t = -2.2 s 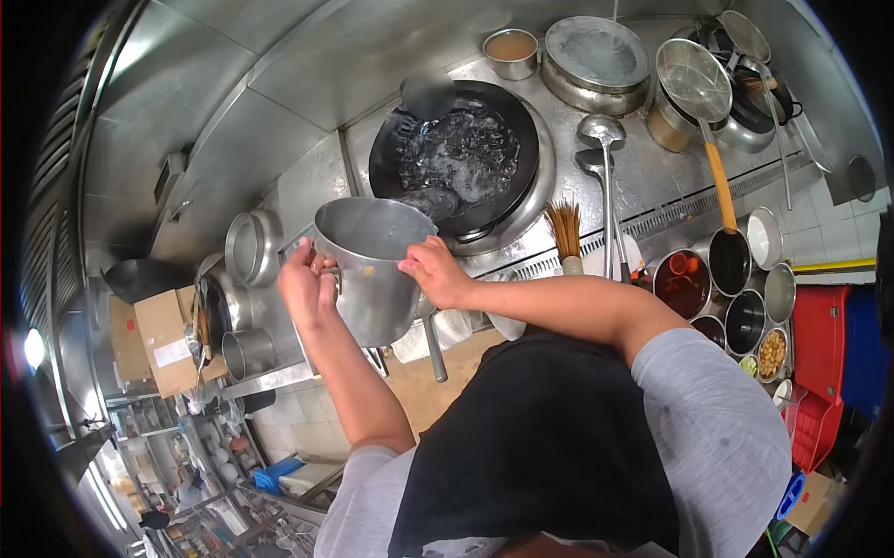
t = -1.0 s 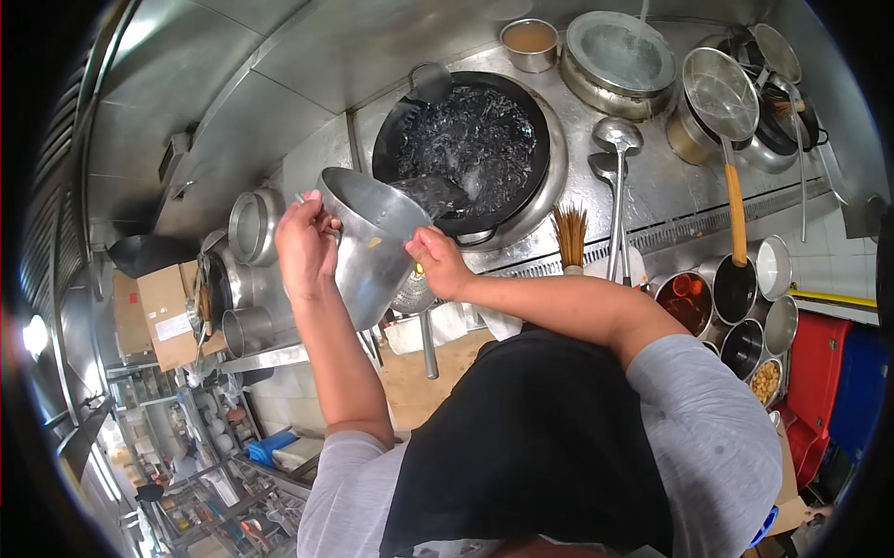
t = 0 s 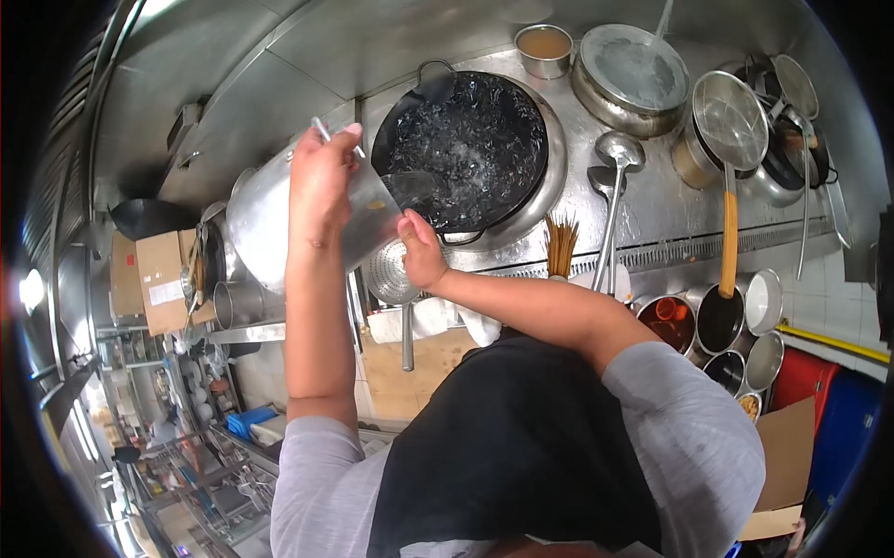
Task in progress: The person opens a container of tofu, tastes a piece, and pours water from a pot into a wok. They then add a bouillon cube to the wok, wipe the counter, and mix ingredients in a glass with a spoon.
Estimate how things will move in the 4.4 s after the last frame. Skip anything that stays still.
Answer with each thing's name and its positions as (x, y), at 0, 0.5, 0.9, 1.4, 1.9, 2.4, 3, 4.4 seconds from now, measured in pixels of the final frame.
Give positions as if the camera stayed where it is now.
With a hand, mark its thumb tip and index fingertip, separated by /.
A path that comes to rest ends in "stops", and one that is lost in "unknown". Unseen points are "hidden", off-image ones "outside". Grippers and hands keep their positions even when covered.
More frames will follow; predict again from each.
large steel stockpot: (307, 216) (284, 233) (250, 301) (245, 275) (282, 249) stops
left hand: (356, 125)/(346, 134) (273, 175)/(271, 175) (185, 341)/(187, 339) (223, 303)/(220, 307) (261, 288)/(264, 287) (446, 269)/(435, 250) (479, 234)/(469, 240) (364, 446)/(357, 441)
right hand: (404, 216)/(396, 228) (360, 243)/(359, 245) (494, 310)/(494, 296) (479, 324)/(483, 317) (470, 322)/(473, 313) (521, 304)/(526, 296) (610, 305)/(612, 303) (394, 276)/(388, 262)

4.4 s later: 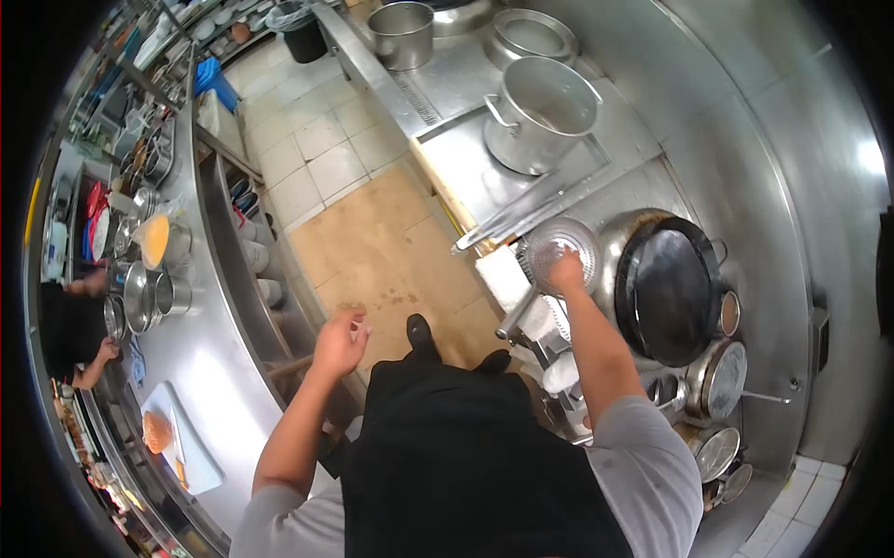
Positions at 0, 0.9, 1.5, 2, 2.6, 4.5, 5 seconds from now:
yellow-wrapped bouillon cube: hidden (346, 242) (309, 240) (317, 234) (365, 212) (398, 222) (326, 172)
left hand: (373, 331)/(368, 314) (312, 240)/(319, 238) (251, 235)/(257, 228) (249, 221)/(252, 217) (321, 203)/(329, 208) (390, 208)/(395, 208) (311, 149)/(312, 150)
right hand: (557, 262)/(564, 249) (321, 248)/(311, 229) (264, 223)/(263, 218) (267, 222)/(268, 214) (339, 220)/(341, 207) (536, 232)/(535, 230) (315, 155)/(322, 146)

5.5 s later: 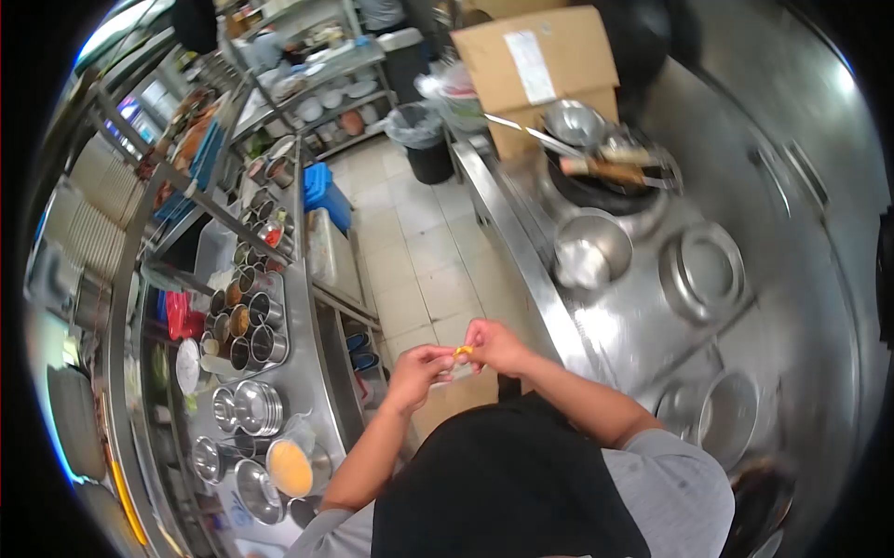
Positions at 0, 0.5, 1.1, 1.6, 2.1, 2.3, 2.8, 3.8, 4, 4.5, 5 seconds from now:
yellow-wrapped bouillon cube: (462, 353) (381, 250) (358, 98) hidden hidden hidden hidden hidden hidden hidden hidden
steel swivel faucet: (773, 181) (773, 181) (773, 181) (773, 181) hidden hidden hidden (746, 170) stops
left hand: (450, 359)/(453, 353) (374, 251)/(379, 251) (344, 136)/(349, 135) (345, 133)/(347, 130) (377, 158)/(377, 163) (417, 180)/(417, 184) (535, 215)/(541, 217) (722, 203)/(721, 206) (735, 209)/(731, 211) (738, 210)/(735, 211) (736, 204)/(736, 205)
right hand: (460, 352)/(467, 351) (381, 248)/(380, 243) (362, 98)/(360, 93) (387, 184)/(379, 188) (468, 114)/(467, 110) (466, 188)/(467, 183) (633, 254)/(637, 242) (741, 198)/(743, 195) (738, 206)/(738, 206) (743, 207)/(742, 206) (740, 191)/(741, 188)

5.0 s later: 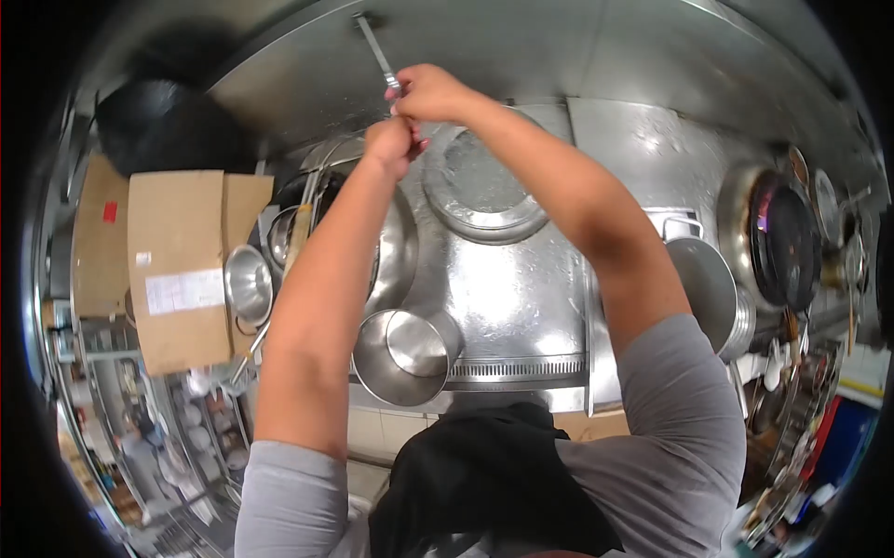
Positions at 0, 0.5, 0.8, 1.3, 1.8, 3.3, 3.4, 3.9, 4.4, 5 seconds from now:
steel swivel faucet: (379, 54) (425, 12) stops
left hand: (414, 116)/(417, 119) (380, 195)/(377, 191) (390, 290)/(398, 287) (316, 448)/(324, 448) (392, 530)/(397, 529) outside outside outside outside (513, 545)/(510, 544)
right hand: (394, 108)/(392, 100) (482, 69)/(475, 70) (364, 314)/(354, 294) (324, 465)/(320, 457) (334, 495)/(331, 488) (388, 555)/(389, 553) (389, 557)/(390, 556) (389, 548)/(392, 548) (380, 543)/(383, 543) (399, 543)/(404, 543)

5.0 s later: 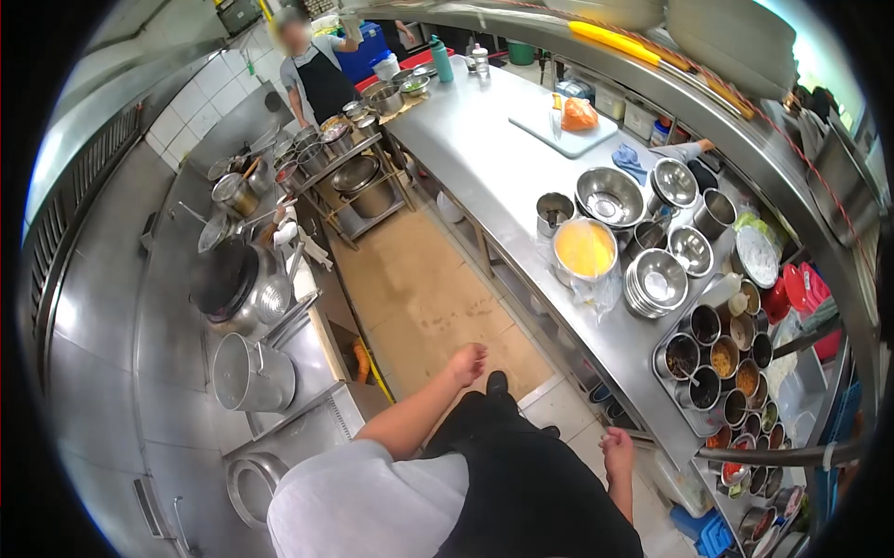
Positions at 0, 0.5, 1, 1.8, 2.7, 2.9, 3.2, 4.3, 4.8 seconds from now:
blue cleaning cloth: (629, 162) (629, 162) (629, 162) (621, 163) (452, 127) (450, 149) (465, 102) (491, 292) (384, 154)
left hand: (486, 345)/(486, 349) (413, 326)/(417, 328) (393, 282)/(395, 284) (382, 231)/(383, 231) (377, 153)/(379, 155) (356, 169)/(357, 171) (334, 170)/(335, 173) (352, 170)/(356, 173) (375, 155)/(391, 155)
right hand: (606, 437)/(608, 429) (513, 330)/(515, 322) (512, 180)/(514, 169) (614, 183)/(617, 183) (481, 97)/(493, 95) (457, 140)/(479, 138) (457, 97)/(475, 90) (501, 275)/(508, 282) (390, 157)/(395, 155)

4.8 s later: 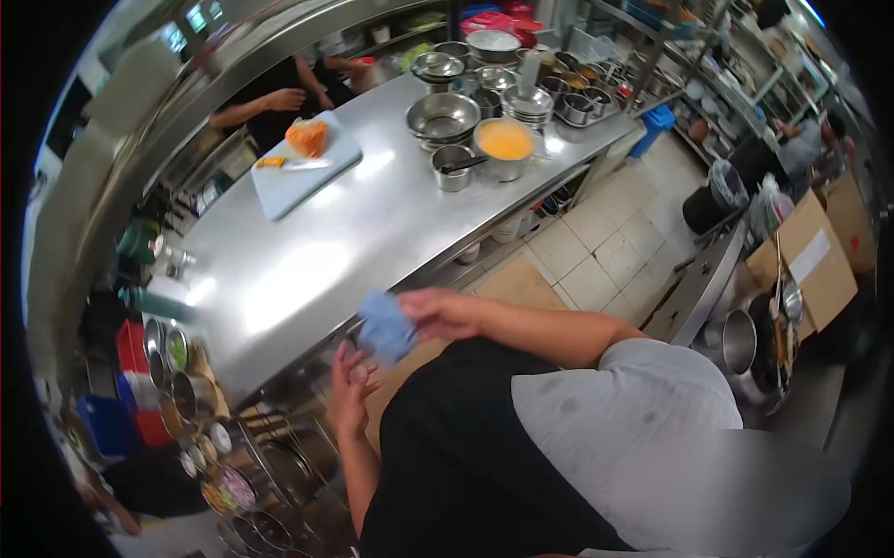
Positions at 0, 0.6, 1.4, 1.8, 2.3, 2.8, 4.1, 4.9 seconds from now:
blue cleaning cloth: (386, 328) (337, 177) (411, 154) stops
left hand: (359, 365)/(348, 348) (359, 161)/(333, 161) (630, 232)/(607, 239) (662, 196)/(646, 212) (688, 159)/(680, 170) (626, 98)/(626, 103) (644, 102)/(641, 105) (676, 126)/(674, 131)
right hand: (408, 305)/(390, 309) (608, 228)/(603, 223) (699, 225)/(695, 226) (718, 225)/(714, 229) (740, 195)/(734, 198) (732, 132)/(730, 134) (705, 113)/(700, 111) (687, 104)/(680, 101)

